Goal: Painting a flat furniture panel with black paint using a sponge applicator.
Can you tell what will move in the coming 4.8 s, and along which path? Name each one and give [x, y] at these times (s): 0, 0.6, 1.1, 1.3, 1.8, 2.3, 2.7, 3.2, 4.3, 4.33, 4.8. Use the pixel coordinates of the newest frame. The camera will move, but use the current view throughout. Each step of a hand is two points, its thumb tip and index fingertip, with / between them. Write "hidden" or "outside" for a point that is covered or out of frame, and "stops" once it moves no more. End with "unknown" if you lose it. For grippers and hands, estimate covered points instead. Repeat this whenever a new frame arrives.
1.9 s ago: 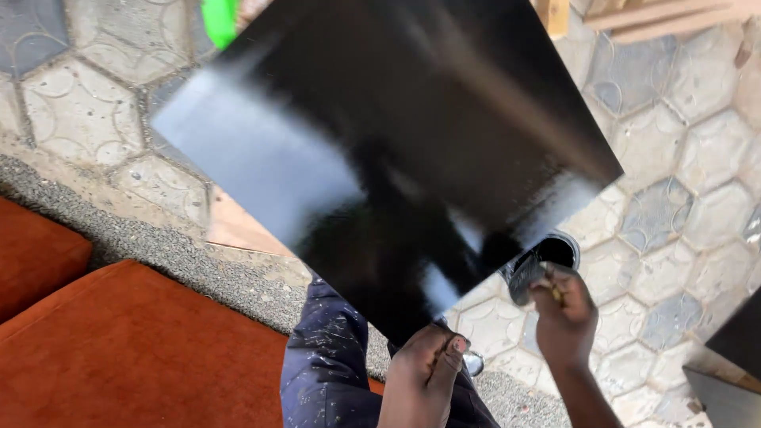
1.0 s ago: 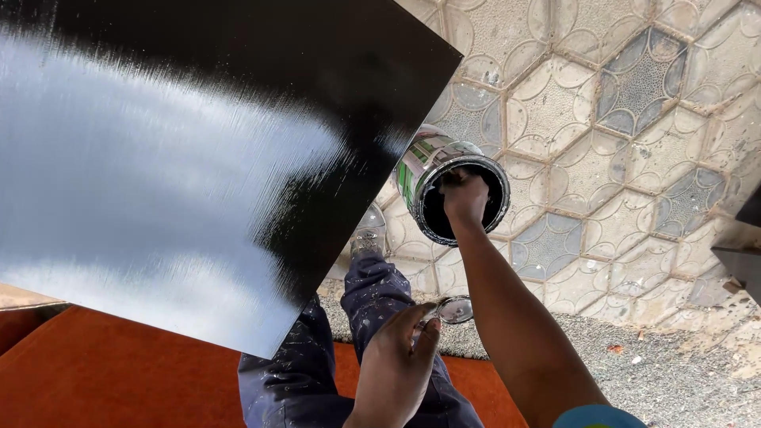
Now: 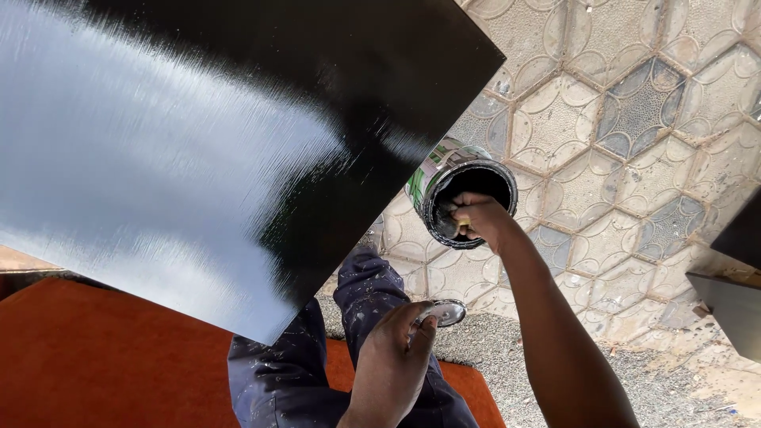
round black sponge applicator with yellowish handle: [449, 221] [452, 219] [464, 230] [506, 235] outside outside outside outside outside outside outside
left hand: [430, 321]/[436, 305] [414, 325]/[419, 310] [371, 351]/[376, 345] [307, 372]/[305, 393] outside outside outside outside unknown
right hand: [456, 217]/[450, 209] [452, 206]/[465, 206] [459, 211]/[467, 224] [499, 204]/[487, 205] outside outside outside outside outside outside outside

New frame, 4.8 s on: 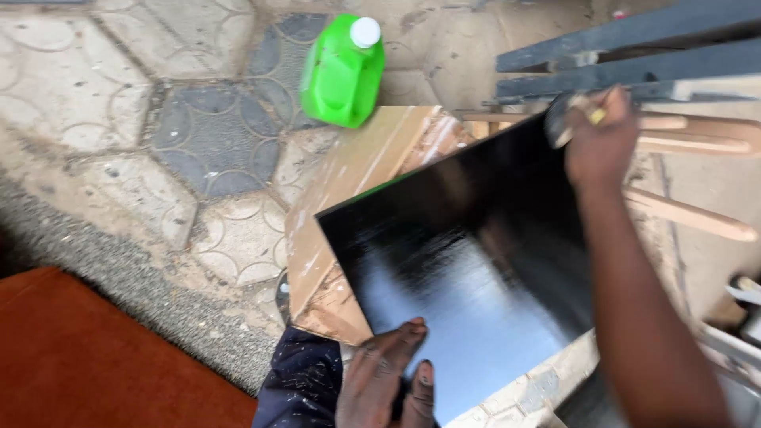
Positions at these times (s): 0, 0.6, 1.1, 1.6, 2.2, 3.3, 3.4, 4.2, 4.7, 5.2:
round black sponge applicator with yellowish handle: [568, 118] [386, 243] [365, 195] [381, 331] [536, 422] outside outside outside [705, 371] [611, 201]
left hand: [428, 368]/[425, 326] outside/[406, 402] outside outside [359, 376]/[380, 387] outside outside outside [339, 348]/[344, 352] [354, 337]/[356, 333]
right hand: [567, 112]/[579, 114] [382, 246]/[386, 221] [359, 192]/[371, 185] [389, 322]/[378, 307] [546, 425]/[540, 411] outside outside outside [676, 359]/[654, 358] [593, 197]/[575, 205]

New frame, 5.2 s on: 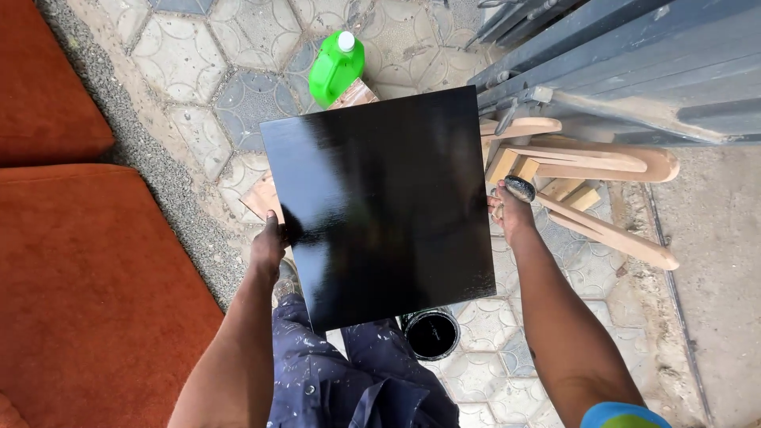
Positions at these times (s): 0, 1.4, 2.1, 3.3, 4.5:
glossy black square panel: [384, 207] [384, 212] [381, 221] [450, 424] [413, 343]
round black sponge applicator with yellowish handle: [518, 189] [523, 196] [510, 190] outside outside
left hand: [268, 211]/[284, 230] [257, 215]/[280, 229] [251, 213]/[288, 234] [150, 321]/[150, 320] [191, 284]/[238, 223]
right hand: [498, 180]/[494, 192] [503, 194]/[504, 199] [490, 180]/[489, 192] outside outside/[502, 420]

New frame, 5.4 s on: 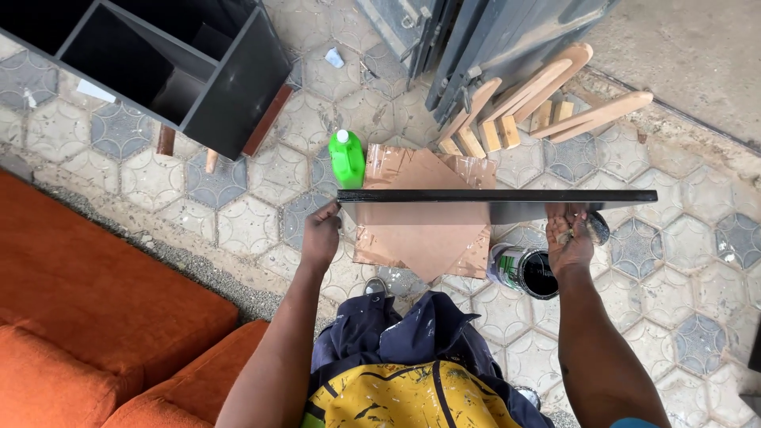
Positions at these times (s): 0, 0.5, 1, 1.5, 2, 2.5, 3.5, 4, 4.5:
glossy black square panel: [487, 207] [480, 202] [487, 211] [446, 182] [451, 174] [432, 186] [473, 192] [473, 192] [487, 190]
round black sponge applicator with yellowish handle: [596, 227] [593, 223] [603, 247] [495, 246] [425, 191] [469, 194] [638, 189] [631, 182] [420, 182]
left hand: [334, 223]/[343, 201] [342, 185]/[339, 190] [349, 189]/[339, 199] [350, 166]/[345, 173] [349, 176]/[349, 179] [351, 182]/[350, 183] [340, 184]/[340, 180] stops
right hand: [584, 212]/[575, 206] [581, 210]/[570, 204] [586, 242]/[596, 242] [516, 249]/[502, 250] [419, 185]/[431, 180] [454, 196]/[466, 191] [650, 187]/[643, 192] [627, 178]/[633, 175] [423, 183]/[426, 175]

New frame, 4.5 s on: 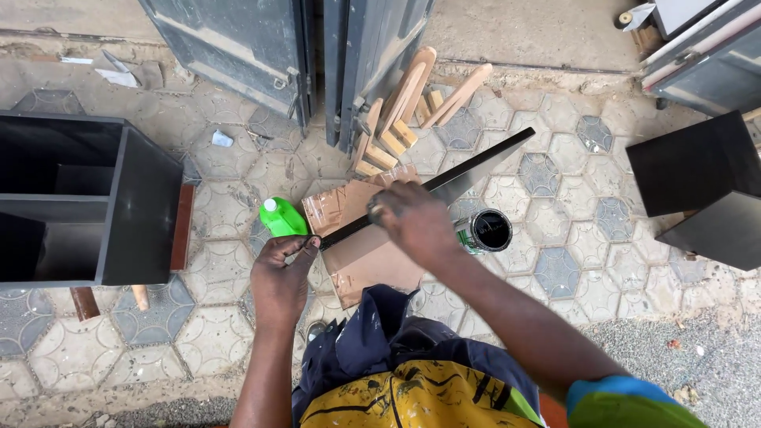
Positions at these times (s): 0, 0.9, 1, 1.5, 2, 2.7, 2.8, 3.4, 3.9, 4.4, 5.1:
glossy black square panel: [434, 190] [429, 211] [426, 211] [417, 215] [420, 218] [418, 209] [423, 209] [428, 212] [432, 209] [427, 199] [579, 185]
round black sponge applicator with yellowish handle: [379, 210] [510, 163] [478, 183] [472, 153] [478, 163] [453, 167] [500, 160] [579, 129] [565, 135] [570, 140] [753, 269]
left hand: [315, 242]/[313, 243] [323, 251]/[320, 252] [326, 251]/[321, 251] [320, 254]/[315, 262] [322, 260]/[317, 274] [317, 243]/[312, 252] [315, 238]/[314, 250] [298, 251]/[306, 259] [323, 288]/[314, 263] [330, 288]/[314, 246] [444, 181]/[456, 131]
right hand: [382, 211]/[380, 203] [519, 164]/[526, 165] [484, 181]/[492, 179] [468, 152]/[466, 148] [464, 163]/[468, 159] [460, 171]/[455, 157] [508, 177]/[507, 152] [561, 127]/[559, 129] [548, 137]/[542, 135] [557, 134]/[545, 134] [742, 250]/[719, 241]

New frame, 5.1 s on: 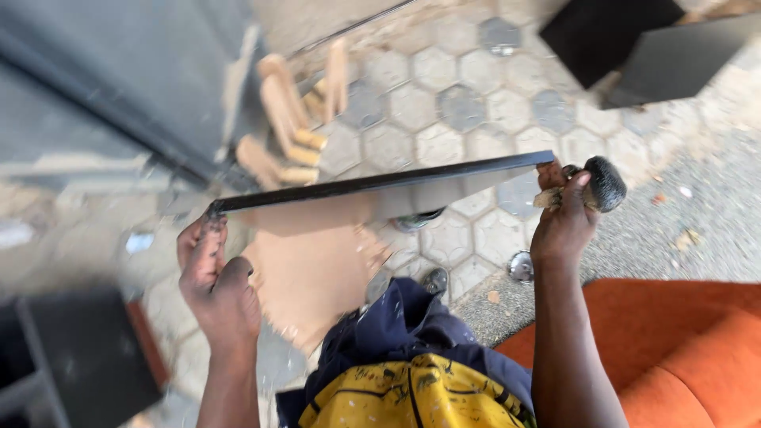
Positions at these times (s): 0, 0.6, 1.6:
glossy black square panel: [386, 194] [649, 154] outside
round black sponge applicator with yellowish handle: [601, 184] outside outside
left hand: [244, 266]/[223, 216] [516, 124]/[518, 99] outside
right hand: [581, 171]/[565, 165] outside outside

